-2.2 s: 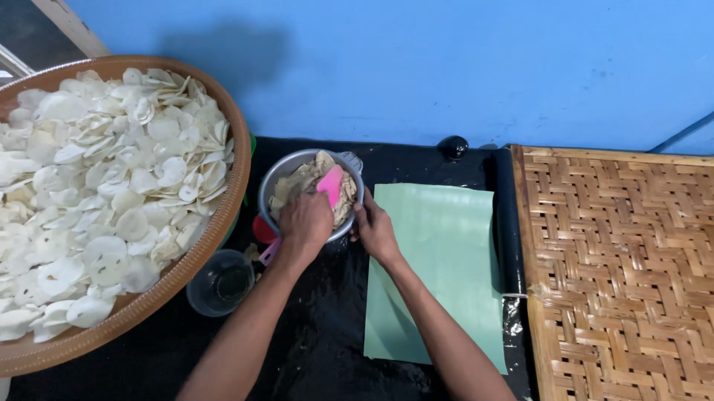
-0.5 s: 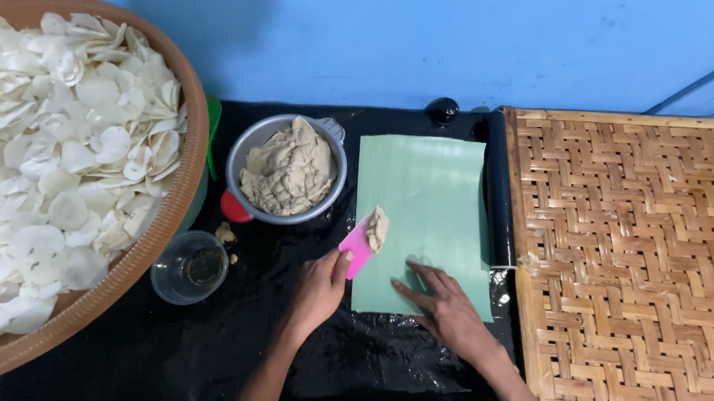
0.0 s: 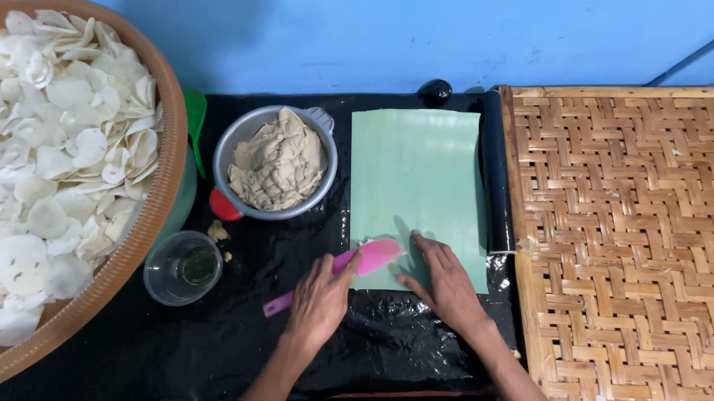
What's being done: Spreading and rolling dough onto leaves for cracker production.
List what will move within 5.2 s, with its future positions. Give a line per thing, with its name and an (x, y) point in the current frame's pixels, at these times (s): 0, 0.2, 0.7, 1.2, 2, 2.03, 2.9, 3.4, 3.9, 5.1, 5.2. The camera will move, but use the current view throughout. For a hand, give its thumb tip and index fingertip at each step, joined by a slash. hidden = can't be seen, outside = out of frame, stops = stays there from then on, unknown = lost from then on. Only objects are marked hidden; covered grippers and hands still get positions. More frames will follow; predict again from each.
pink spatula: (344, 265) (346, 272) (347, 269) (337, 257) (266, 189) stops
black rolling pin: (495, 173) (495, 173) (495, 173) (495, 173) (498, 177) (497, 177) (369, 323) (370, 320) (368, 321) (382, 267) (381, 270)
beige dough piece: (379, 245) (383, 252) (386, 258) (383, 265) (378, 248) (378, 248) (378, 248) (378, 251) (380, 267) (379, 257) (379, 257)
left hand: (348, 278)/(358, 250) (344, 291)/(357, 257) (348, 273)/(351, 259) (333, 267)/(334, 250) (292, 193)/(282, 168) (303, 200)/(296, 182) (343, 342)/(346, 307) (343, 343)/(344, 304) (341, 342)/(341, 304) (377, 275)/(361, 231) (372, 283)/(362, 241)
right hand: (398, 280)/(418, 232) (397, 273)/(404, 243) (402, 268)/(406, 250) (401, 271)/(405, 251) (485, 217)/(519, 204) (485, 218)/(519, 207) (403, 253)/(381, 227) (387, 272)/(387, 232) (393, 278)/(384, 251) (422, 253)/(428, 221) (419, 270)/(432, 228)

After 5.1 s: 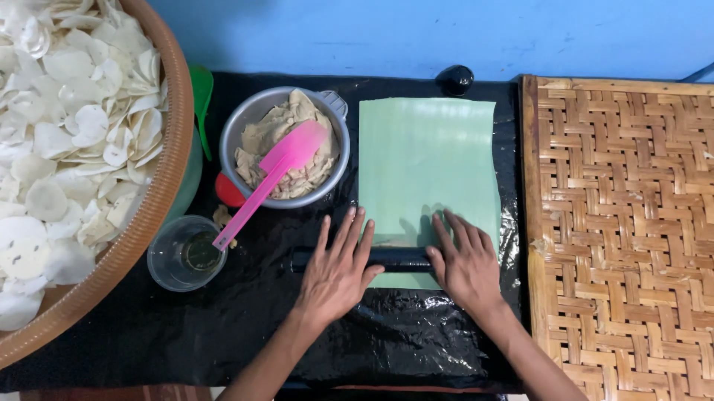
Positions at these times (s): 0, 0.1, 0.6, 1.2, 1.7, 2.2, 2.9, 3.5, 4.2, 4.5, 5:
black rolling pin: (388, 260) (387, 263) (387, 280) (391, 253) (393, 232) (388, 218) (395, 277) (395, 267) (400, 253) (402, 230) (405, 237)
green leaf-like sheet: (428, 192) (428, 192) (428, 192) (428, 192) (428, 192) (425, 190) (429, 205) stops
left hand: (383, 267)/(368, 221) (377, 275)/(369, 232) (349, 294)/(360, 268) (355, 269)/(368, 237) (380, 212)/(366, 177) (371, 232)/(353, 220) (382, 293)/(369, 254) (386, 260)/(366, 217) (385, 252)/(369, 216) (390, 200)/(370, 167) (372, 253)/(373, 221)
right hand: (430, 247)/(439, 214) (426, 264)/(442, 222) (433, 296)/(436, 265) (429, 266)/(437, 229) (436, 202)/(444, 175) (418, 280)/(426, 250) (429, 280)/(433, 247) (423, 253)/(440, 215) (425, 243)/(435, 211) (427, 190)/(439, 162) (426, 274)/(440, 261)

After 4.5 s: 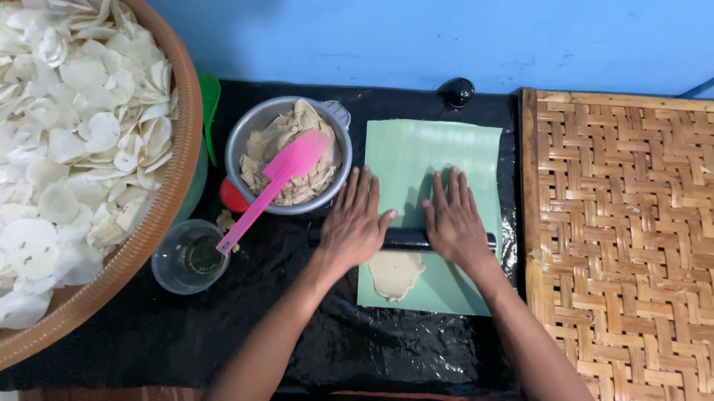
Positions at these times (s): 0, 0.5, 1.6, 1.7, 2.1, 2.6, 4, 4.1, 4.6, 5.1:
black rolling pin: (403, 239) (405, 244) (406, 274) (406, 265) (405, 236) (411, 226) (412, 208) (412, 207) (402, 280) (403, 302)
green leaf-like sheet: (431, 214) (430, 219) (431, 235) stops
left hand: (391, 210)/(371, 177) (372, 262)/(374, 230) (389, 269)/(373, 231) (391, 249)/(378, 214) (392, 187)/(381, 165) (381, 247)/(372, 220) (377, 231)/(378, 197) (375, 227)/(375, 193) (367, 297)/(368, 266) (381, 301)/(366, 262)
right hand: (427, 201)/(440, 173) (426, 284)/(440, 271) (434, 266)/(445, 235) (436, 247)/(445, 215) (445, 183)/(458, 156) (443, 223)/(447, 217) unknown

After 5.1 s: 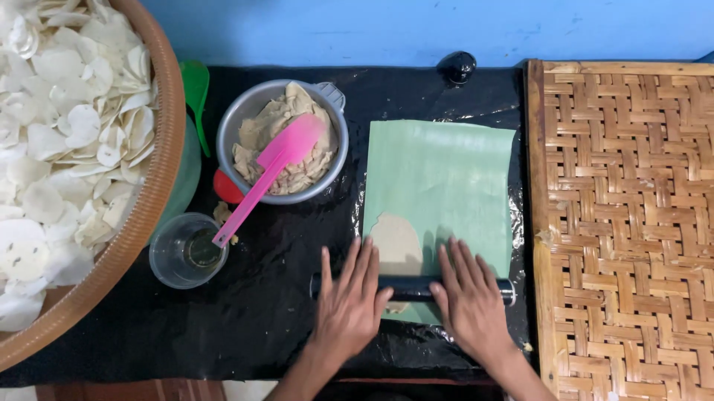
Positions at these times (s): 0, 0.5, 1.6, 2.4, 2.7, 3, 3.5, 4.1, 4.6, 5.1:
pink spatula: (269, 174) (269, 174) (269, 174) (258, 176) (265, 175) (250, 172) (261, 184) (284, 153) (310, 157) (319, 160)
black rolling pin: (412, 288) (415, 299) (412, 239) (420, 240) (421, 241) (425, 246) stops
left hand: (389, 289)/(373, 249) (384, 313)/(375, 273) (388, 212)/(371, 172) (277, 190)/(256, 164) (269, 188)/(260, 171) (261, 188)/(245, 167) (257, 181)/(256, 177) (302, 160)/(298, 162) (324, 178)/(312, 169) (314, 167)/(311, 163)
right hand: (434, 283)/(446, 246) (433, 308)/(452, 266) (440, 212)/(455, 177) (443, 264)/(454, 222) (411, 241)/(424, 203) (366, 181)/(375, 155) (338, 166)/(347, 162) (337, 170)/(374, 130) (331, 179)/(363, 130) (326, 187)/(370, 135)

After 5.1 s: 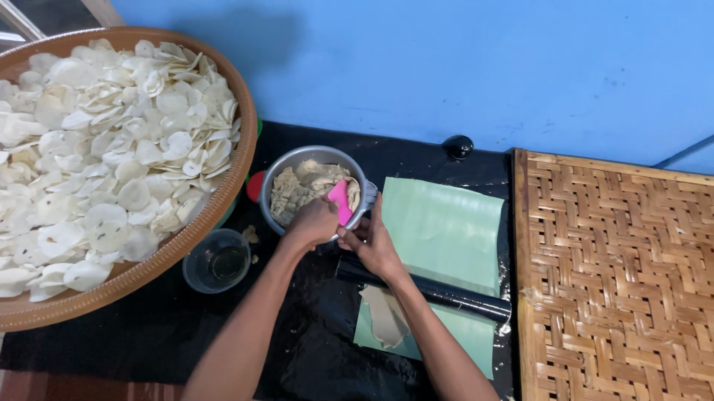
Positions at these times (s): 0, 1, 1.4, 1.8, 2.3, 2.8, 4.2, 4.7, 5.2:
pink spatula: (338, 209) (374, 287) (385, 324) (379, 331) (368, 336) (296, 216) (300, 223) stops
black rolling pin: (422, 290) (422, 290) (423, 289) (421, 280) (417, 280) (428, 285) (426, 290) (419, 327) (415, 347)
beige dough piece: hidden (406, 251) (437, 308) (438, 317) (417, 299) stops
left hand: (333, 215)/(330, 213) (372, 283)/(367, 292) (383, 336)/(398, 308) (379, 345)/(402, 320) (367, 346)/(386, 319) (341, 244)/(340, 218) (409, 302)/(407, 272) (403, 339)/(404, 299) (387, 356)/(395, 328)
right hand: (342, 231)/(383, 194) (405, 269)/(420, 247) (473, 305)/(479, 289) (465, 292)/(464, 275) (450, 298)/(461, 273) (465, 318)/(480, 286) (483, 263)/(484, 271) (462, 325)/(471, 300) (455, 385)/(466, 349)

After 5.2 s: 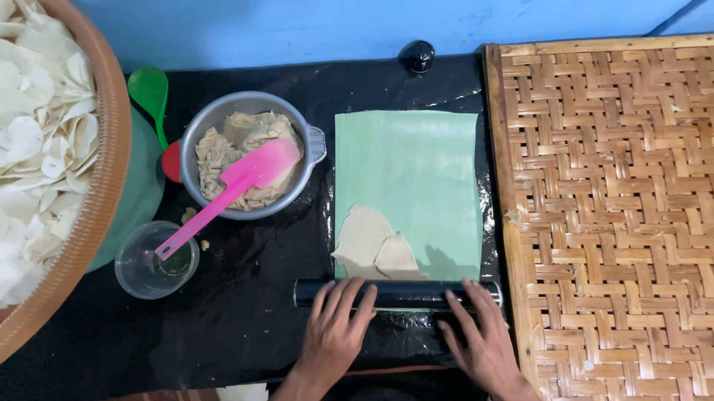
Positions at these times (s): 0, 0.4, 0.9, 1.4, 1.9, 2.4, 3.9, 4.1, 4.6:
black rolling pin: (398, 294) (385, 272) (385, 283) (384, 269) (387, 282) (381, 292) (387, 270) (386, 254) (386, 245)
green leaf-like sheet: (407, 207) (404, 207) (380, 210) stops
left hand: (367, 313)/(371, 283) (358, 297)/(350, 263) (363, 303)/(359, 272) (367, 259)/(351, 221) (370, 296)/(356, 254) (351, 311)/(357, 281) (367, 280)/(349, 239) (368, 245)/(348, 208) (372, 225)/(351, 187)
right hand: (443, 324)/(452, 289) (459, 314)/(438, 289) (432, 313)/(438, 288) (418, 248)/(424, 212) (422, 283)/(438, 242) (429, 308)/(431, 274) (409, 274)/(425, 235) (408, 237)/(421, 201) (409, 207)/(421, 171)

